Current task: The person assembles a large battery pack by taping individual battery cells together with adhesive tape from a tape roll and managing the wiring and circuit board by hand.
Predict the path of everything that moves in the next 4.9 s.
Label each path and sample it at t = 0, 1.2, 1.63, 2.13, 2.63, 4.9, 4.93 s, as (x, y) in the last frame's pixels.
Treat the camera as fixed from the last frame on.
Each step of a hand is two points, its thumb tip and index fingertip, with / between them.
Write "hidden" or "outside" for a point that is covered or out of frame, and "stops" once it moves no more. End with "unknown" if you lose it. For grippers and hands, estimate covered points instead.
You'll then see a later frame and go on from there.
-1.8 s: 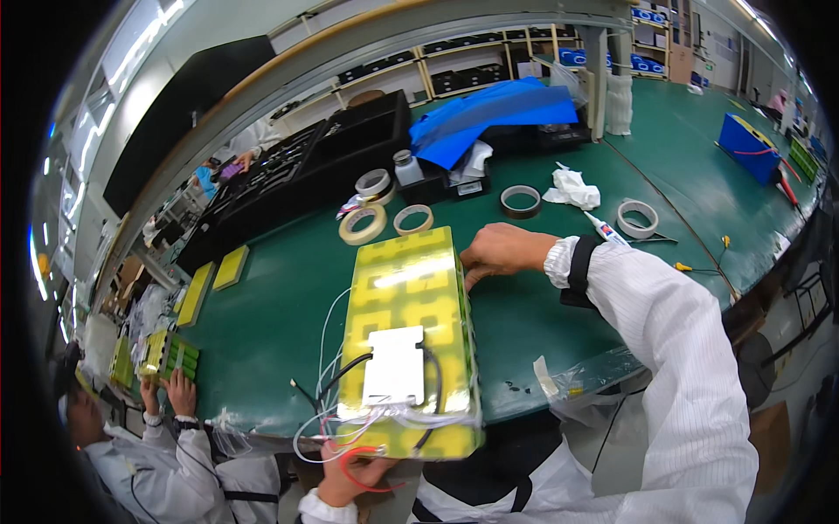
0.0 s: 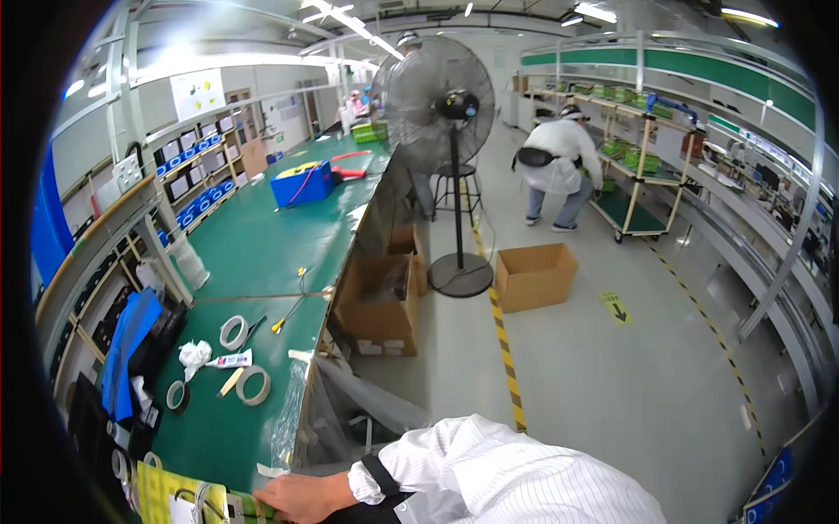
green battery pack with yellow cover, circuit board and wires: (197, 504) outside stops
right hand: (271, 512)/(271, 502) (250, 445)/(239, 429) outside outside outside outside outside

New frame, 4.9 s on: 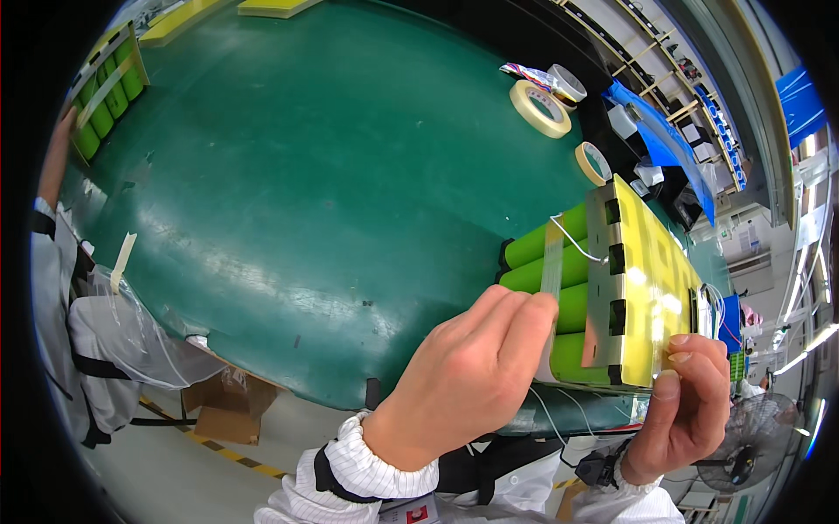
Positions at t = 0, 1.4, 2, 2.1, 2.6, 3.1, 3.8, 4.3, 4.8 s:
left hand: (521, 327)/(542, 314) (525, 331)/(530, 323) (512, 334)/(530, 320) (506, 339)/(524, 327) (511, 349)/(523, 337) (573, 451)/(551, 345) (580, 395)/(539, 303) (553, 406)/(532, 305) (488, 333)/(457, 262)
right hand: (662, 374)/(678, 355) (660, 370)/(680, 352) (660, 360)/(675, 346) (662, 360)/(675, 345) (682, 375)/(686, 352) (671, 375)/(678, 355) (655, 361)/(668, 344) (652, 366)/(671, 348) (656, 419)/(661, 412)

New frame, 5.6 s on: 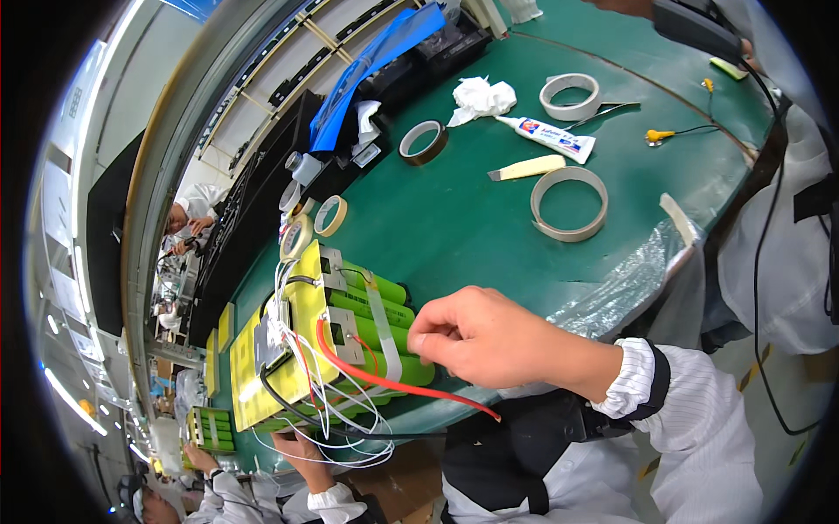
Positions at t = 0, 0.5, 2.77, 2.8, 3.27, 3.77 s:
left hand: (291, 420)/(282, 414) (304, 423)/(287, 421) (322, 397)/(290, 395) (322, 395)/(290, 394) (306, 405)/(290, 402) (198, 442)/(184, 435)
right hand: (418, 342)/(422, 347) (396, 341)/(405, 355) (413, 353)/(411, 317) (409, 359)/(409, 318) (385, 414)/(405, 336) (427, 344)/(424, 316)

